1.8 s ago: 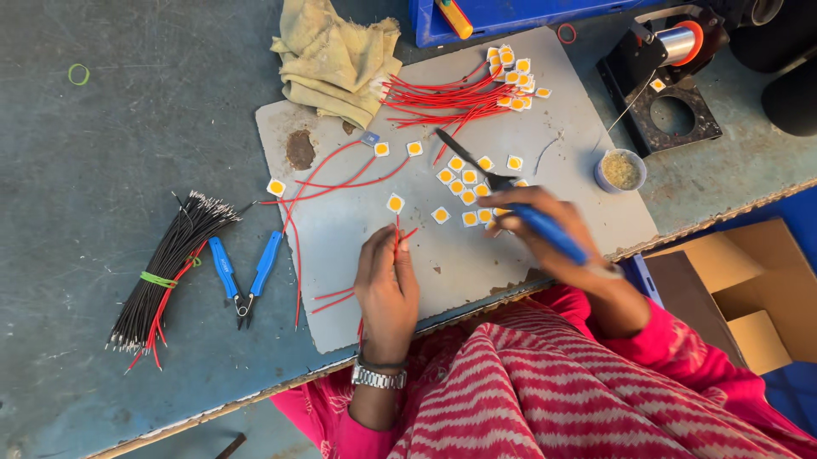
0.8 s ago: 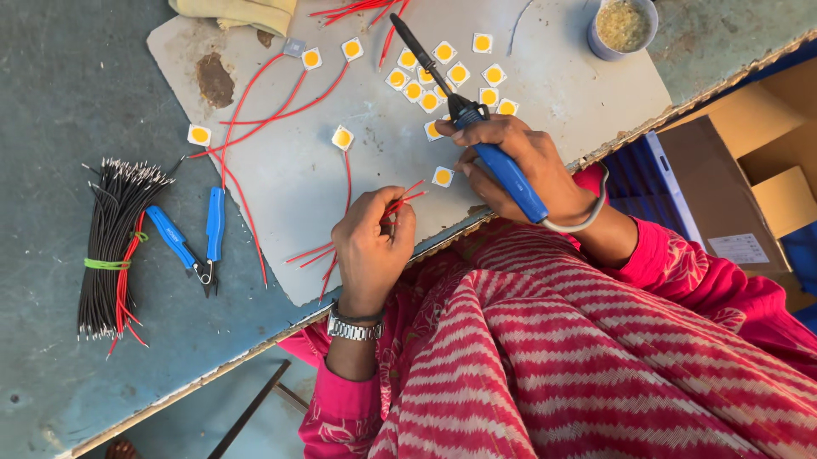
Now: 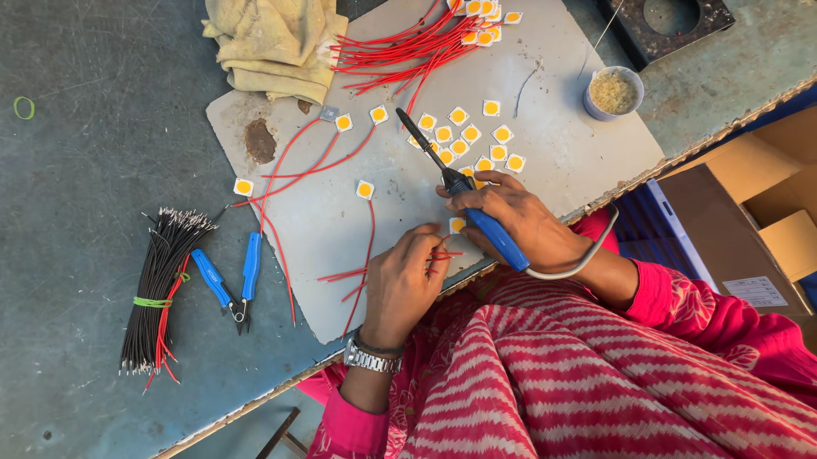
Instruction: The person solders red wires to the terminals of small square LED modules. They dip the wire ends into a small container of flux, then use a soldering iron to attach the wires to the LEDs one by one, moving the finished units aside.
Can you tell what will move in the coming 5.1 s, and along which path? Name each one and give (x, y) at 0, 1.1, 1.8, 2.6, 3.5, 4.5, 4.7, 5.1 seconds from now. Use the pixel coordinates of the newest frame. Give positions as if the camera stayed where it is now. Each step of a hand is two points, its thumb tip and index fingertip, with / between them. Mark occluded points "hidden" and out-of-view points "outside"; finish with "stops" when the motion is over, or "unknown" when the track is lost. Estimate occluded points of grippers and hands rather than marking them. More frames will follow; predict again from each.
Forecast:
blue soldering iron: (470, 207) (625, 209) (577, 226) (580, 219) (496, 177) (539, 186) (540, 183) (594, 194)
square LED module: (457, 226) (458, 231) (458, 231) (458, 231) (404, 200) (392, 196) stops
square LED module: (449, 182) (449, 182) (449, 182) (449, 182) (459, 207) stops
left hand: (442, 247)/(435, 241) (443, 265)/(444, 235) (448, 265)/(448, 234) (449, 262)/(447, 247) (420, 234)/(417, 208) (448, 243)/(441, 241) stops
right hand: (466, 235)/(455, 206) (584, 208)/(582, 205) (538, 226)/(539, 225) (548, 219)/(547, 216) (498, 208)/(486, 179) (530, 214)/(526, 187) (524, 210)/(521, 180) (565, 192)/(563, 191)

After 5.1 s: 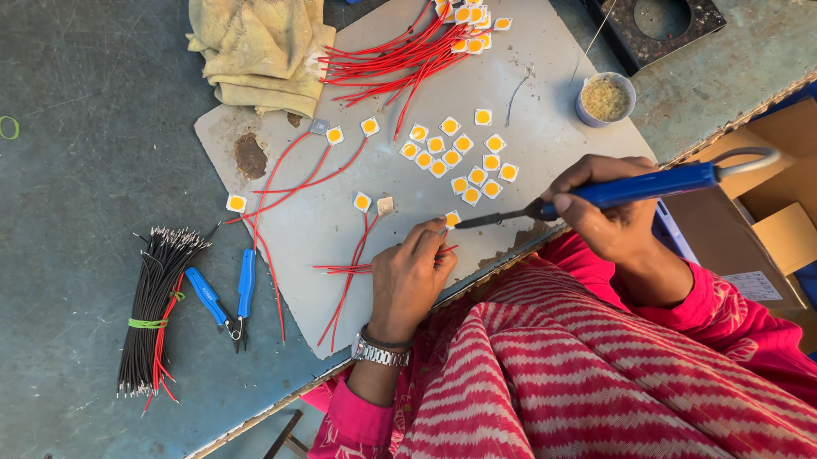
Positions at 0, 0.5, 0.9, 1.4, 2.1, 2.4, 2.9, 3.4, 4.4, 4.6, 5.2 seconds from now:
blue soldering iron: (590, 198) (560, 203) (537, 234) (560, 203) (591, 183) (667, 104) (618, 81) (620, 75) (616, 68) (619, 67) (649, 47)
small bunch of red wires: (386, 265) (387, 264) (386, 263) (388, 260) (388, 260) (379, 270) (384, 266) (385, 267) (386, 264) (386, 263) (368, 271)
square LED module: (452, 219) (452, 219) (452, 219) (452, 219) (452, 219) (452, 219) (452, 219) (452, 219) (452, 219) (456, 214) (420, 193)
left hand: (442, 247)/(435, 247) (443, 246)/(437, 245) (443, 244)/(440, 237) (443, 243)/(439, 237) (444, 244)/(442, 229) (449, 248)/(443, 227) (447, 246)/(441, 238) (447, 246)/(440, 239) (449, 245)/(441, 235) (449, 245)/(440, 239) (419, 229)/(413, 221)
right hand: (561, 196)/(559, 195) (533, 207)/(533, 204) (514, 232)/(515, 232) (531, 207)/(532, 203) (566, 183)/(563, 181) (646, 90)/(639, 94) (601, 74)/(596, 76) (602, 68)/(595, 68) (591, 67)/(589, 65) (596, 67)/(594, 65) (635, 40)/(629, 39)

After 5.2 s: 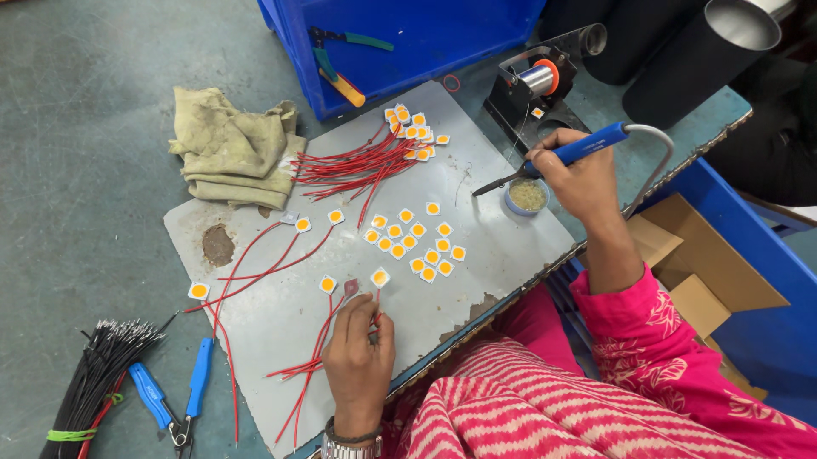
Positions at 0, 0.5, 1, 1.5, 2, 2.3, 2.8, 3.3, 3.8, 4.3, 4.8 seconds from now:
blue soldering iron: (551, 161) (565, 171) (556, 166) (564, 169) (565, 172) (558, 195) (553, 194) (529, 189) (555, 179) (565, 214) (558, 228)
small bunch of red wires: (328, 360) (327, 363) (324, 363) (325, 361) (325, 361) (324, 361) (325, 362) (325, 361) (319, 364) (286, 349) (345, 345)
square LED module: (379, 278) (355, 261) (350, 259) (354, 260) (354, 259) (357, 261) (358, 261) (360, 260) (352, 264) (289, 270) (291, 271)
left hand: (378, 313)/(373, 306) (370, 312)/(366, 298) (367, 306)/(363, 295) (370, 307)/(366, 297) (370, 305)/(366, 295) (370, 307)/(367, 298) (372, 308)/(368, 297) (375, 307)/(370, 297) (359, 305)/(354, 292) (321, 302)/(314, 281) (386, 297)/(380, 291)
right hand: (541, 156)/(537, 155) (552, 168)/(547, 166) (544, 160)/(541, 159) (550, 163)/(547, 161) (552, 168)/(548, 164) (542, 192)/(538, 192) (534, 189)/(531, 188) (514, 184)/(511, 183) (544, 171)/(539, 171) (581, 197)/(566, 204) (576, 210)/(565, 219)

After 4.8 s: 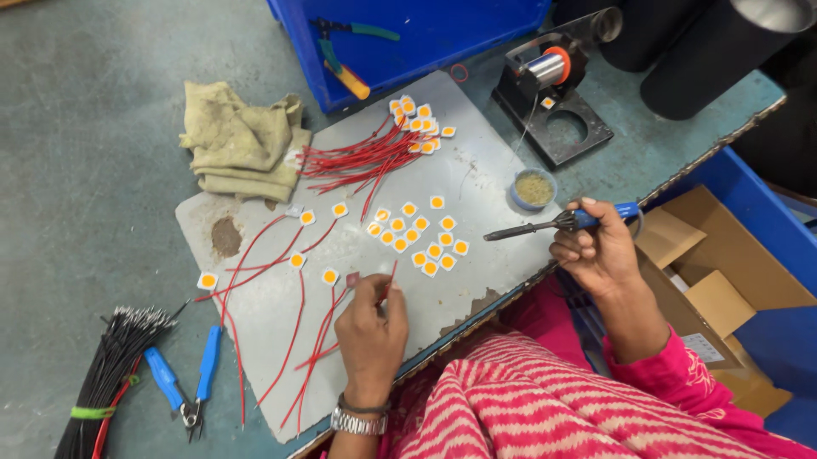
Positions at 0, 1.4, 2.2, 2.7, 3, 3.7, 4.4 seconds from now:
blue soldering iron: (569, 221) (543, 235) (510, 235) (511, 237) (509, 238) (515, 236) (557, 219)
small bunch of red wires: (351, 334) (352, 312) (357, 308) (358, 306) (358, 305) (359, 304) (339, 314)
left hand: (392, 288)/(386, 282) (414, 287)/(405, 284) (413, 288)/(409, 279) (415, 287)/(411, 278) (415, 286)/(411, 277) (416, 284)/(411, 281) (399, 287)/(393, 287)
right hand: (588, 202)/(576, 211) (520, 233)/(519, 232) (490, 241)/(488, 239) (490, 242)/(491, 239) (487, 244)/(487, 239) (493, 240)/(494, 237) (542, 215)/(539, 217)

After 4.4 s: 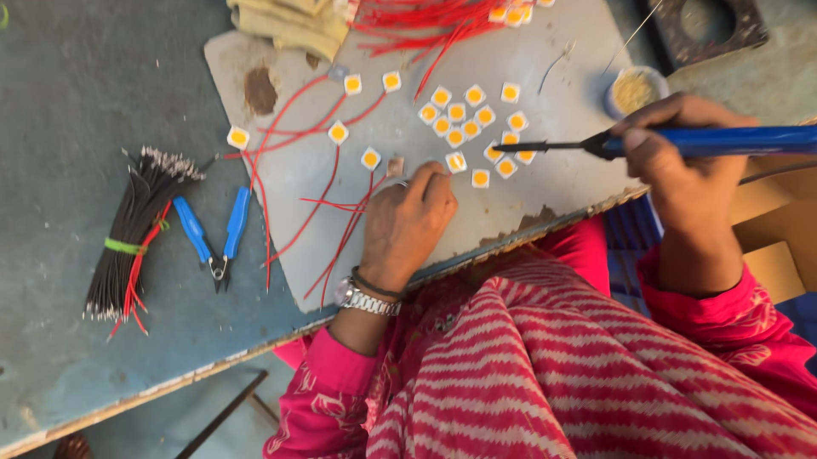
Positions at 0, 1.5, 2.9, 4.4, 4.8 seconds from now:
blue soldering iron: (651, 143) (621, 163) (494, 168) (617, 189) (620, 190)
small bunch of red wires: (373, 204) (313, 225) (407, 215) (414, 204) (415, 204)
square LED module: (456, 162) (392, 163) (382, 160) stops
left hand: (440, 189)/(433, 187) (363, 186)/(358, 170) (468, 210)/(465, 201) (470, 207)/(475, 195) (469, 208)/(474, 197)
right hand: (634, 134)/(627, 137) (615, 153)/(609, 146) (493, 201)/(483, 176) (584, 184)/(586, 182) (589, 184)/(591, 182)

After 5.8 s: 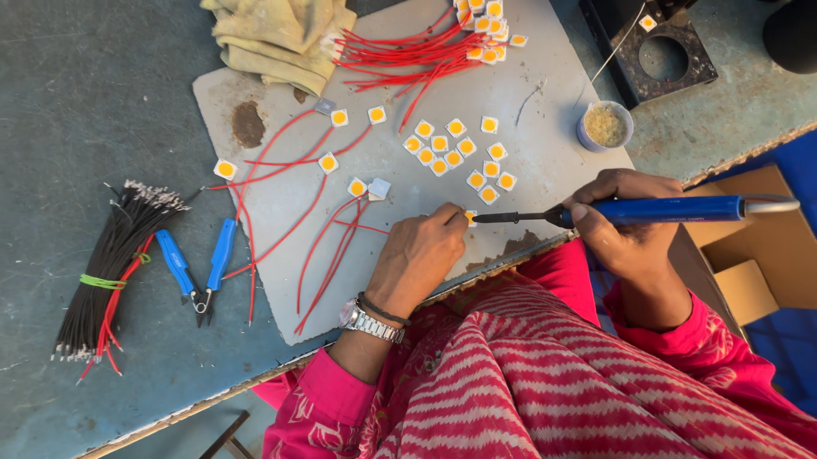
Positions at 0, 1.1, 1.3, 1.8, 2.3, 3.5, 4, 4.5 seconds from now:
blue soldering iron: (608, 213) (592, 174) (590, 169) (589, 174) (593, 180) (603, 185) stops
square LED module: (470, 218) (374, 186) stops
square LED module with red wire: (225, 170) (225, 170) (224, 160) (188, 159) (319, 127) (302, 115) (302, 115) (323, 101)
square LED module with red wire: (377, 115) (377, 115) (377, 115) (377, 115) (377, 115) (377, 115) (323, 88) (279, 86)
grey-backed LED module with red wire: (324, 106) (324, 106) (324, 106) (324, 106) (324, 106) hidden hidden (340, 87)
left hand: (452, 238)/(455, 230) (258, 206)/(243, 212) (259, 217)/(245, 224) (237, 218)/(221, 225) (291, 197)/(287, 193) (266, 154)/(265, 147) (291, 149)/(280, 146) (286, 122)/(278, 114)

